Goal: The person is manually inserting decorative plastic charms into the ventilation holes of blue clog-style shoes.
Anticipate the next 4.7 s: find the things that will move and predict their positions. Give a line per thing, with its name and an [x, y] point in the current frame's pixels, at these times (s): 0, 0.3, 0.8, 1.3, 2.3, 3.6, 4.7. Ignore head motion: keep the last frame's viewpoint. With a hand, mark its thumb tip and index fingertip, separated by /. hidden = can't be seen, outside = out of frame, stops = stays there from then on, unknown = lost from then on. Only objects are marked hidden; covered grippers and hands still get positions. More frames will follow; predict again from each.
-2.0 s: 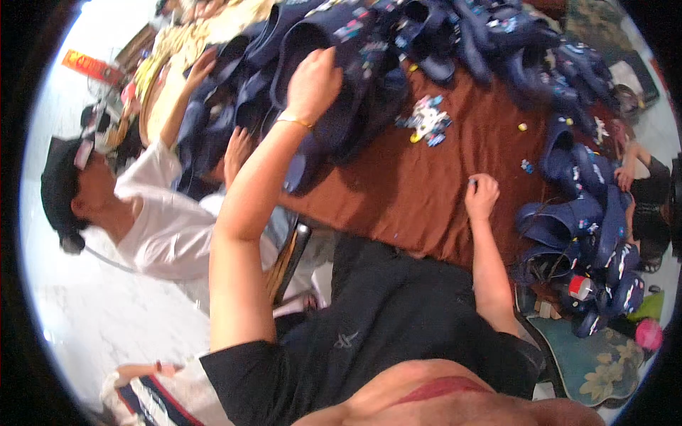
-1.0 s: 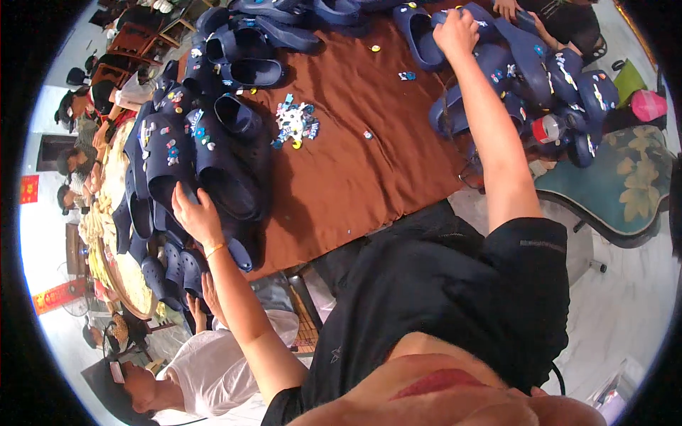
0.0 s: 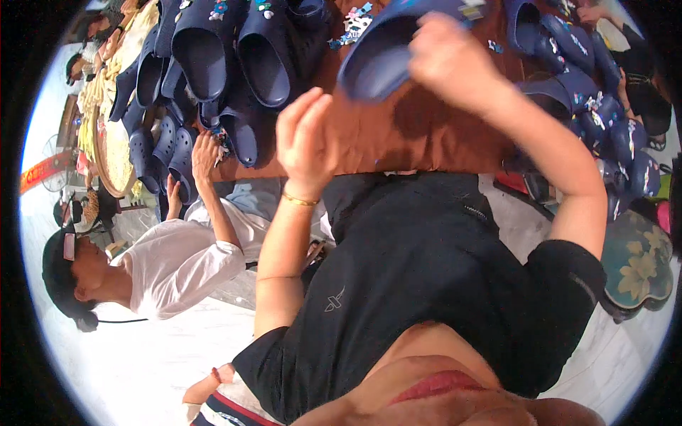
navy clog with flower charms: [396, 45] [369, 107] [369, 115] [366, 115] [366, 118] [365, 126] [370, 126]
small blue and pink charm: [439, 76] [439, 76] [440, 76] [384, 98] [384, 106] hidden hidden
small blue and white charm: [494, 46] [494, 46] [494, 46] [494, 46] [476, 39] [341, 97] [346, 100]
left hand: [326, 117]/[326, 98] [359, 137]/[362, 128] [379, 119]/[377, 108] [388, 104]/[389, 88] [374, 121]/[372, 111] [386, 118]/[384, 101] [384, 134]/[385, 129]
right hand: [429, 64]/[427, 58] [375, 156]/[374, 153] [441, 78]/[439, 68] [390, 104]/[388, 99] [484, 46]/[484, 37] [367, 89]/[354, 91] [373, 93]/[358, 95]

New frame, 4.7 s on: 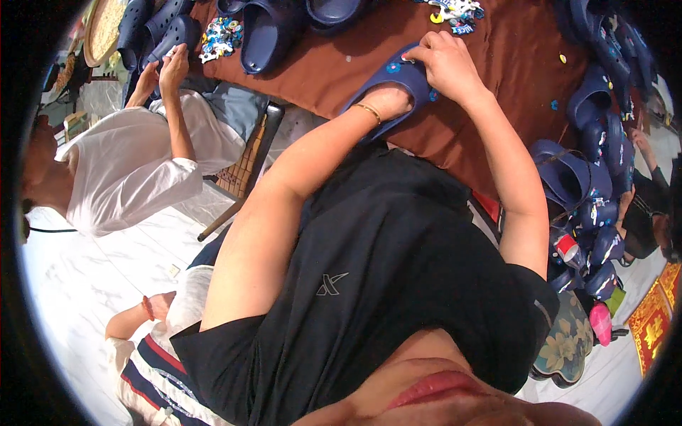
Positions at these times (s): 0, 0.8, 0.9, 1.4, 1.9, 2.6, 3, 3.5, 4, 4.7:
navy clog with flower charms: [396, 87] [409, 82] [406, 81] [409, 77] [416, 78] [407, 69] [399, 80] [407, 79] [407, 80] [410, 70]
left hand: [408, 104]/[409, 98] [449, 76]/[450, 75] [448, 76]/[450, 74] [447, 69]/[449, 69] [421, 87]/[430, 77] [394, 102]/[395, 95] [417, 93]/[427, 69] [448, 69]/[448, 65] [431, 82]/[436, 64] [405, 114]/[407, 95]
right hand: [426, 62]/[409, 56] [508, 75]/[509, 71] [508, 74]/[509, 70] [493, 65]/[492, 57] unknown

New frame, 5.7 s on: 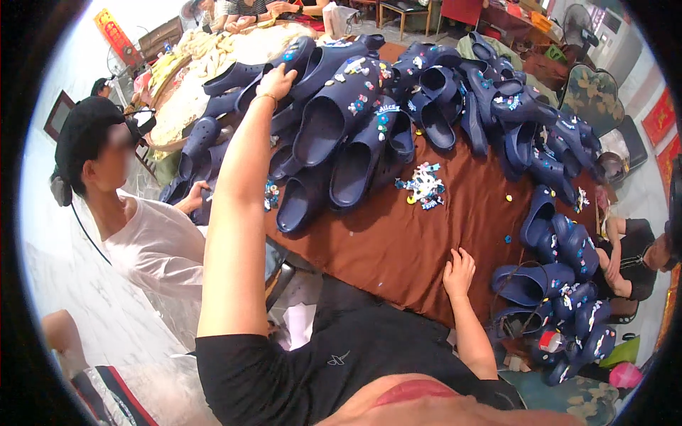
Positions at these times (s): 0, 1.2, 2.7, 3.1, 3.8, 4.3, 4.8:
navy clog with charms: [336, 112] [336, 112] [350, 193] [378, 153] [395, 65] [417, 73] [418, 75]
navy clog with Alice charm: [363, 155] [363, 155] [363, 155] [363, 155] [450, 86] [478, 94] [478, 94]
navy clog with yellow oval charm: [538, 216] [538, 216] [469, 221] [473, 221] [473, 217] stops
left hand: [295, 69]/[281, 64] [368, 245]/[379, 234] [356, 220]/[347, 217] [400, 195]/[388, 166] [420, 70]/[406, 65] [431, 126]/[431, 101] [424, 207]/[430, 190]
right hand: [451, 264]/[456, 251] [510, 231]/[522, 224] [437, 246]/[454, 238] stops

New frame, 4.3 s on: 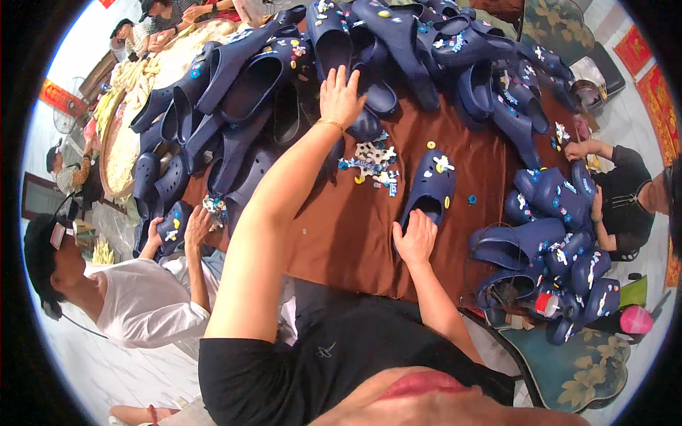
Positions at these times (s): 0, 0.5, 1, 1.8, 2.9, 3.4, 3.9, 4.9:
navy clog with yellow oval charm: [429, 192] [429, 191] [426, 196] [349, 237] [348, 226] [352, 227] [345, 223] [351, 227]
white cartoon charm: [442, 163] [445, 163] [445, 162] [364, 193] hidden hidden hidden hidden
left hand: [363, 93]/[356, 66] [375, 185]/[376, 166] [379, 246]/[380, 230] [337, 244]/[333, 222] [370, 233]/[372, 214] [368, 231]/[370, 215] [358, 231]/[356, 223] [353, 239]/[351, 240]
right hand: [398, 225]/[415, 213] [401, 223]/[417, 212] [409, 206]/[421, 214] [381, 227]/[381, 225] [358, 199]/[361, 197] [349, 204]/[357, 203] [370, 185]/[370, 185] [375, 225]/[379, 217]

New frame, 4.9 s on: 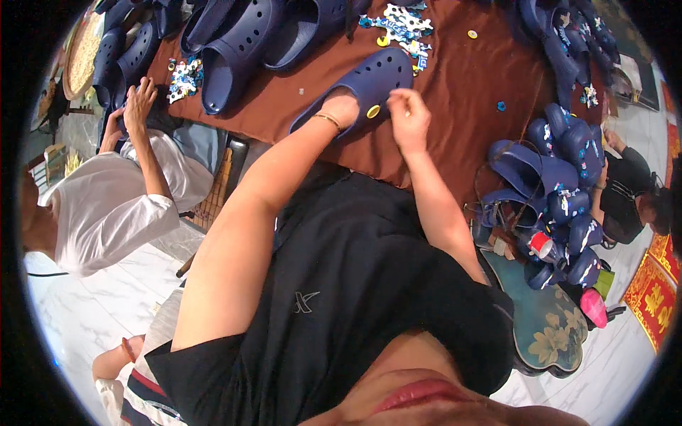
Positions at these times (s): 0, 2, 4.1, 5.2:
navy clog with yellow oval charm: [360, 94] [349, 104] [338, 113] [362, 88]
white cartoon charm: hidden hidden [419, 74] [396, 66]
left hand: [355, 109]/[351, 110] [356, 142]/[352, 125] [258, 408]/[248, 394] [348, 107]/[347, 108]
right hand: [391, 97]/[397, 90] [345, 16]/[332, 19] [419, 70]/[423, 66] [422, 65]/[428, 62]

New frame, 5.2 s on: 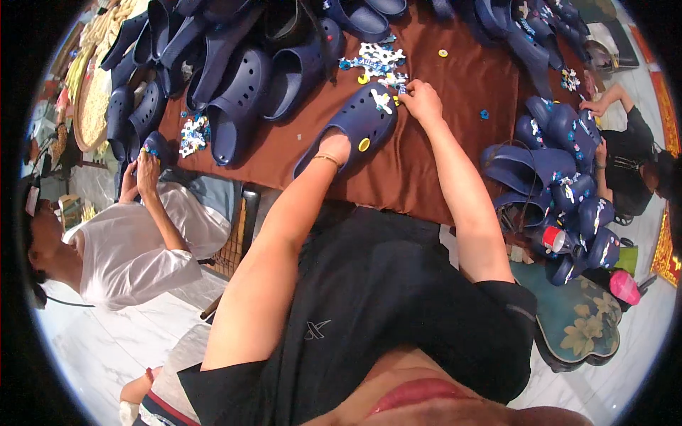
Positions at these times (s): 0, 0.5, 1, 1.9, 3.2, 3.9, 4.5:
blue Alice lettering charm: hidden hidden [402, 86] [347, 107] [338, 113] [342, 113] hidden
left hand: [345, 147]/[344, 149] [355, 143]/[354, 145] [354, 143]/[353, 147] [368, 135]/[368, 122] [344, 142]/[342, 133] [343, 149]/[340, 152] unknown
right hand: [404, 95]/[410, 91] [404, 92]/[411, 92] [402, 85]/[403, 83] [361, 107]/[356, 106] [376, 103]/[365, 91] [378, 91]/[375, 86] [366, 104]/[364, 97]

